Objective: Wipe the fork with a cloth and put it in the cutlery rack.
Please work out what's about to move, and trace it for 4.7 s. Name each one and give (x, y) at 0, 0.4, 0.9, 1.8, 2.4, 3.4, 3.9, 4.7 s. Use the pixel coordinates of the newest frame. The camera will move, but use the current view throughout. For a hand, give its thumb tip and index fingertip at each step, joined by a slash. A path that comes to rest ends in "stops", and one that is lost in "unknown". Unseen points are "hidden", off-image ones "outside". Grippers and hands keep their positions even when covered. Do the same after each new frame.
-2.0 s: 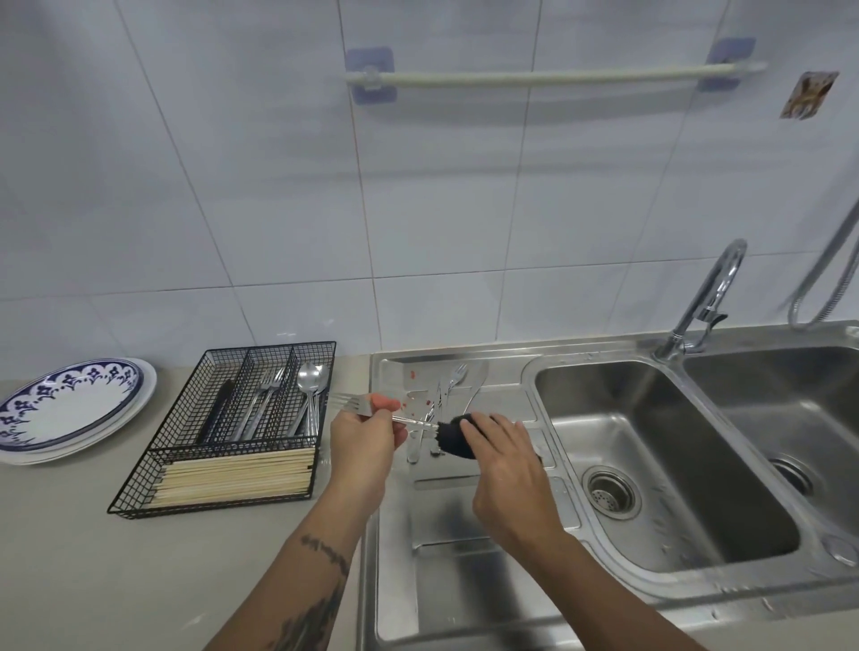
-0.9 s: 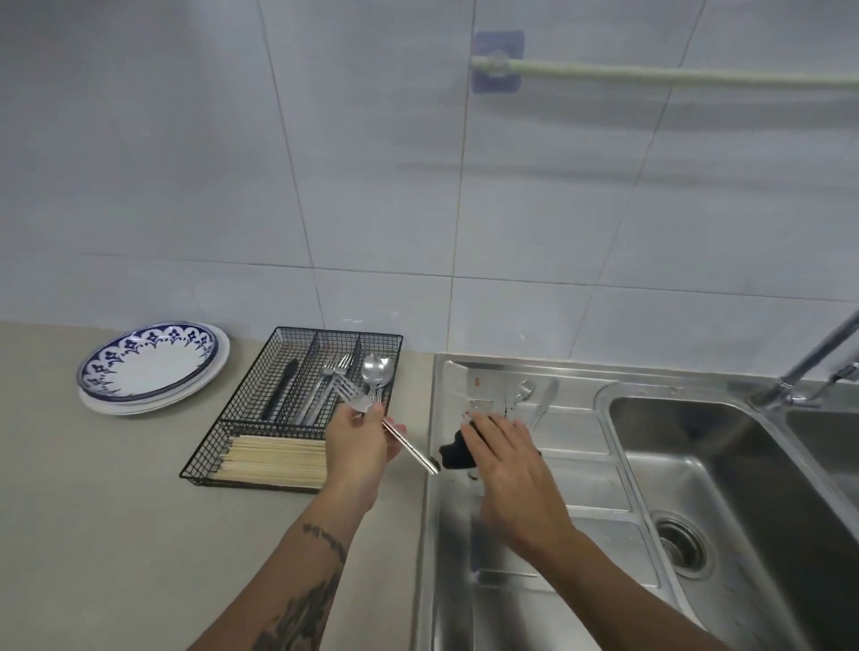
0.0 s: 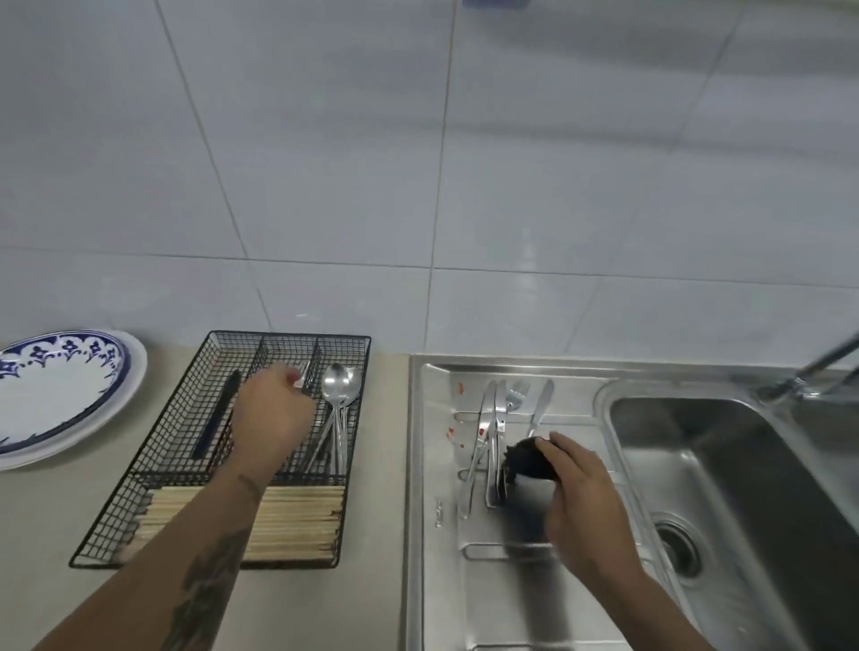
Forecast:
black cloth: (529, 459) (564, 466) (564, 465) (555, 466) (558, 467) (592, 505) (566, 518) (558, 547)
silver fork: (509, 415) (509, 415) (509, 415) (500, 410) (514, 416) (503, 527) (518, 551) (518, 572)
left hand: (292, 398)/(300, 374) (478, 437)/(474, 436) (509, 444)/(505, 434) (494, 433)/(492, 416) (497, 436)/(496, 406) (486, 526)/(497, 524) (477, 550)/(500, 539) (478, 572)/(497, 571)
right hand: (564, 500)/(539, 444) (595, 500)/(578, 451) (594, 496)/(580, 451) (580, 500)/(563, 458) (589, 506)/(566, 461) (629, 554)/(607, 498) (578, 594)/(549, 523) (577, 595)/(554, 528)

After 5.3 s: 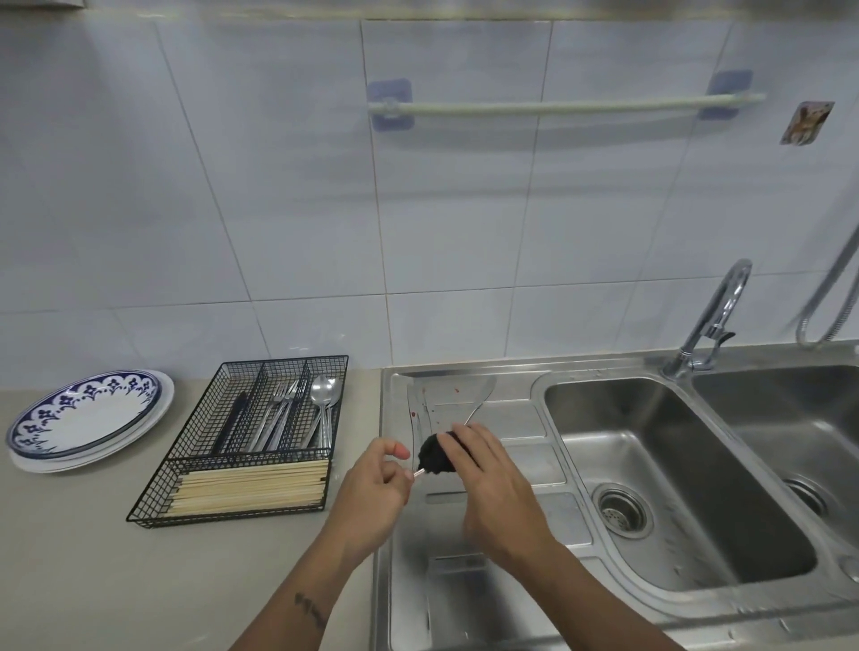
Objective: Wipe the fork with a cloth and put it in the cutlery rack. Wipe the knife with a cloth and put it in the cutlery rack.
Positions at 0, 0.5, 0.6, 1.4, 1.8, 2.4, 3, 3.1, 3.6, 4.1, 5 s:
black cloth: (438, 454) (475, 429) (479, 434) (448, 439) (458, 430) (427, 441) (390, 432) (396, 431) (456, 425) (496, 438) (499, 443)
silver fork: (417, 472) (424, 504) (421, 479) (397, 432) (417, 445) (377, 425) (281, 419) (272, 413) hidden hidden hidden
left hand: (406, 469)/(409, 459) (421, 508)/(437, 499) (427, 486)/(434, 474) (400, 434)/(403, 423) (410, 439)/(409, 439) (377, 420)/(382, 426) (280, 412)/(288, 413) (267, 411)/(270, 397) (301, 399)/(309, 385) (464, 427)/(461, 420) (457, 430)/(455, 424)
right hand: (475, 505)/(444, 435) (516, 451)/(486, 409) (516, 454)/(488, 412) (482, 492)/(457, 428) (494, 462)/(471, 408) (457, 501)/(433, 440) (426, 469)/(397, 421) (426, 470)/(401, 420) (482, 448)/(463, 412) (503, 467)/(499, 432) (511, 484)/(491, 448)

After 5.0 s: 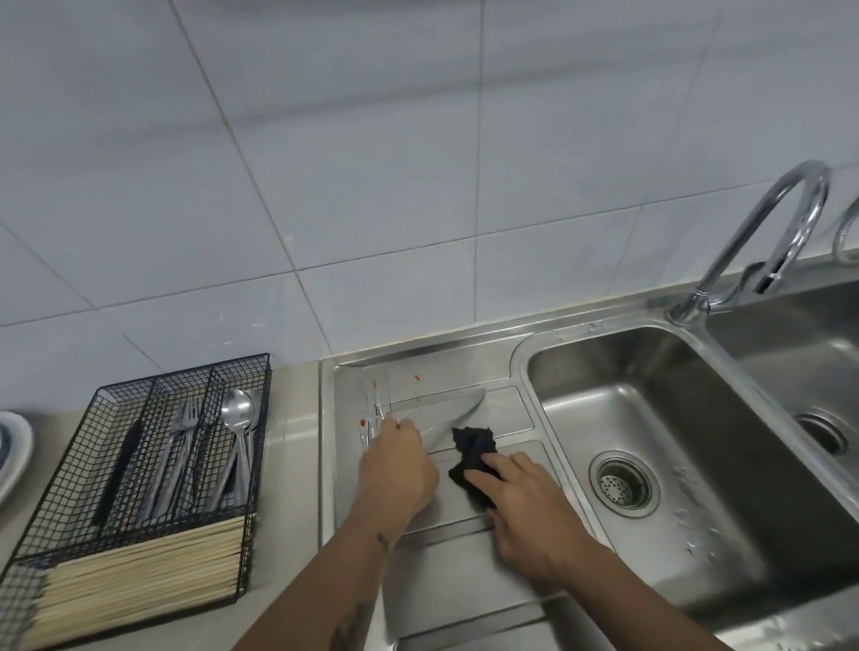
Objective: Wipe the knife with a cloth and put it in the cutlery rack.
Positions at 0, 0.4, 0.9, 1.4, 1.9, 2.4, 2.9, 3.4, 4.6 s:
black cloth: (474, 456) (437, 471) (452, 497) (432, 559) (436, 559) (472, 524) (372, 576) (380, 560) (326, 466)
silver table knife: (435, 432) (424, 469) (415, 510) (404, 567) (401, 595) (385, 572) (280, 550) (251, 571) (154, 498)
left hand: (417, 447)/(415, 435) (395, 477)/(403, 485) (360, 529)/(374, 539) (355, 582)/(381, 605) (367, 619)/(391, 644) (367, 618)/(382, 644) (317, 556)/(325, 550) (281, 559)/(285, 563) (151, 481)/(178, 472)
right hand: (493, 512)/(464, 465) (467, 545)/(434, 468) (501, 560)/(450, 488) (493, 620)/(437, 549) (491, 638)/(434, 558) (531, 602)/(488, 517) (425, 641)/(389, 554) (437, 619)/(396, 541) (382, 527)/(335, 463)

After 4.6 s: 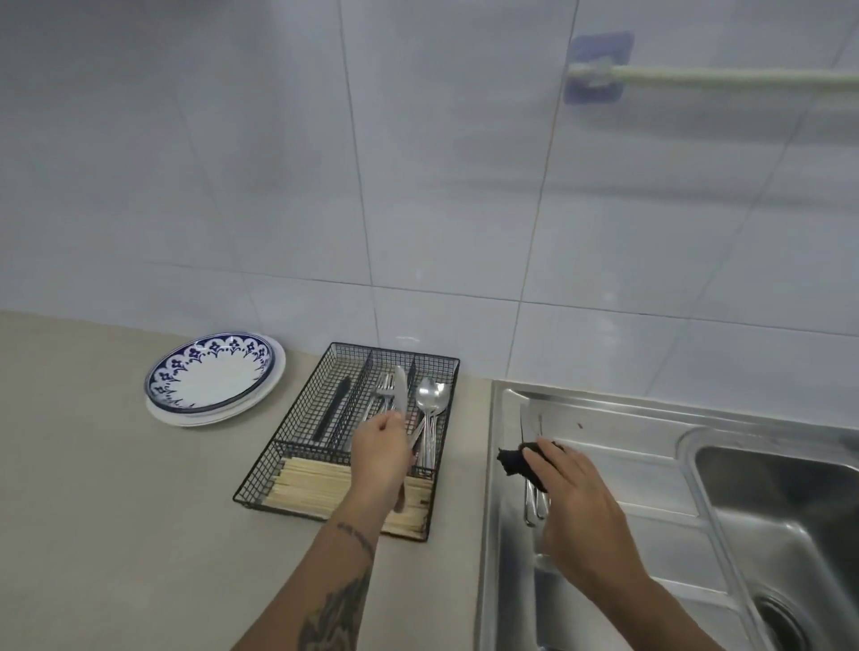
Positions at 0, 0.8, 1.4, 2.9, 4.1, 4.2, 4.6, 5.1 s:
black cloth: (521, 463) (547, 457) (610, 479) (598, 507) (643, 533) (613, 532) (633, 529) (670, 536)
silver table knife: (400, 432) (328, 393) (350, 409) stops
silver table knife: hidden (522, 463) (522, 463) (500, 491) (591, 535) (592, 530) (584, 544) (548, 541)
left hand: (396, 420)/(415, 421) (330, 407)/(332, 402) (520, 450)/(520, 447) (505, 475)/(499, 469) (586, 527)/(584, 535) (587, 528)/(593, 542) (584, 544)/(592, 561) (552, 543)/(573, 564)
right hand: (558, 534)/(532, 462) (577, 501)/(553, 448) (640, 520)/(625, 469) (618, 554)/(603, 484) (672, 626)/(646, 522) (649, 618)/(615, 523) (673, 619)/(641, 523) (703, 635)/(681, 530)

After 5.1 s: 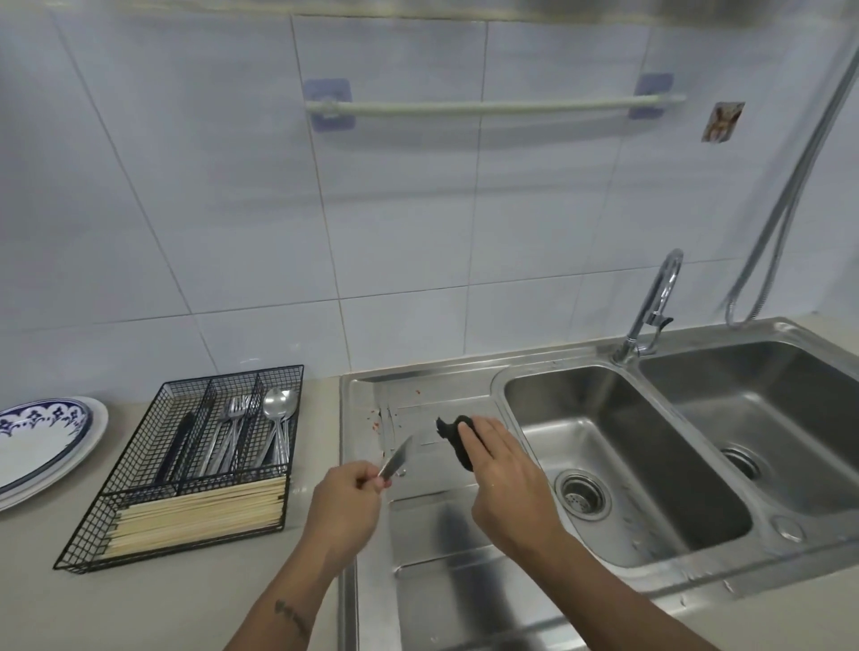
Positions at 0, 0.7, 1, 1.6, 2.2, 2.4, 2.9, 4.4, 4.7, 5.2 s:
black cloth: (458, 439) (426, 460) (446, 454) (373, 449) (355, 439) (361, 441) (416, 428) (460, 443) (436, 444) (466, 434)
silver table knife: (380, 479) (364, 442) (368, 443) (318, 443) (188, 434) (176, 434) (180, 420) hidden hidden hidden
silver table knife: (376, 409) (376, 409) (376, 409) (376, 409) (376, 409) (376, 409) (376, 409) (423, 445) stops
left hand: (376, 476)/(392, 485) (378, 445)/(386, 436) (374, 441)/(380, 437) (330, 434)/(340, 441) (178, 405)/(199, 414) (156, 407)/(162, 412) (176, 436)/(180, 436) (407, 463)/(408, 451) (418, 456)/(413, 460) (407, 448)/(406, 456)
right hand: (488, 498)/(463, 431) (458, 519)/(434, 446) (472, 490)/(454, 424) (407, 507)/(375, 438) (390, 476)/(357, 429) (391, 477)/(361, 431) (442, 452)/(418, 414) (485, 469)/(466, 427) (460, 478)/(439, 437) (493, 474)/(471, 425)

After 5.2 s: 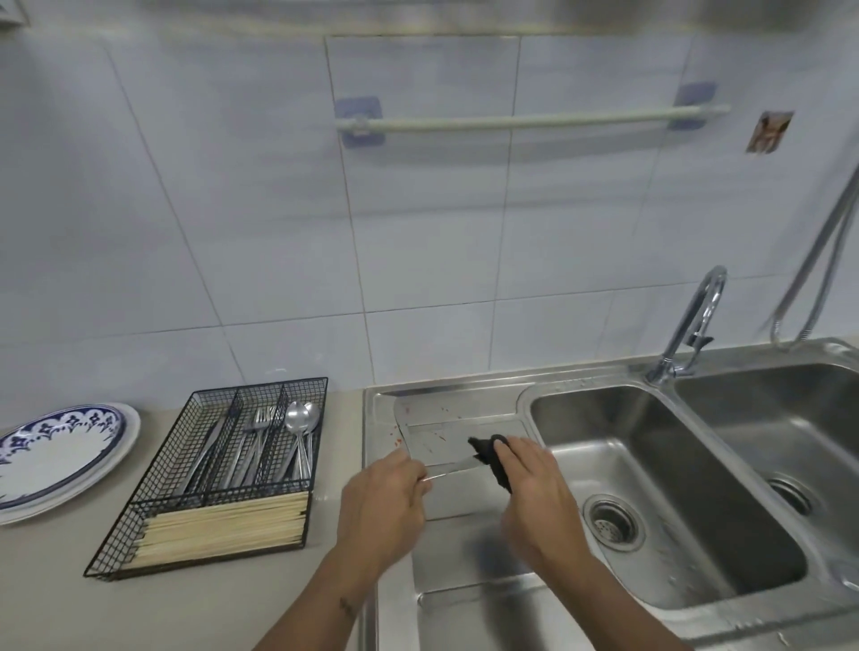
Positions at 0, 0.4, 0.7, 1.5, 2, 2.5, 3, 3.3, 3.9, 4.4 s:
black cloth: (493, 458) (548, 466) (500, 481) (506, 479) (501, 462) (471, 482) (470, 454) (464, 480) (435, 475) (384, 449)
silver table knife: (443, 472) (446, 501) (456, 530) (447, 539) (435, 496) (407, 477) (405, 468) (412, 468) (352, 477) (200, 454)
left hand: (431, 471)/(430, 478) (424, 498)/(440, 496) (444, 501)/(450, 523) (422, 534)/(453, 531) (434, 478)/(447, 477) (409, 468)/(411, 453) (416, 453)/(418, 456) (409, 450)/(424, 462) (362, 462)/(369, 469) (227, 440)/(241, 454)
right hand: (521, 501)/(497, 448) (583, 509)/(557, 448) (524, 535)/(491, 476) (536, 511)/(507, 456) (537, 498)/(497, 439) (498, 513)/(478, 453) (503, 483)/(482, 425) (476, 495)/(463, 443) (457, 513)/(438, 449) (417, 484)/(388, 429)

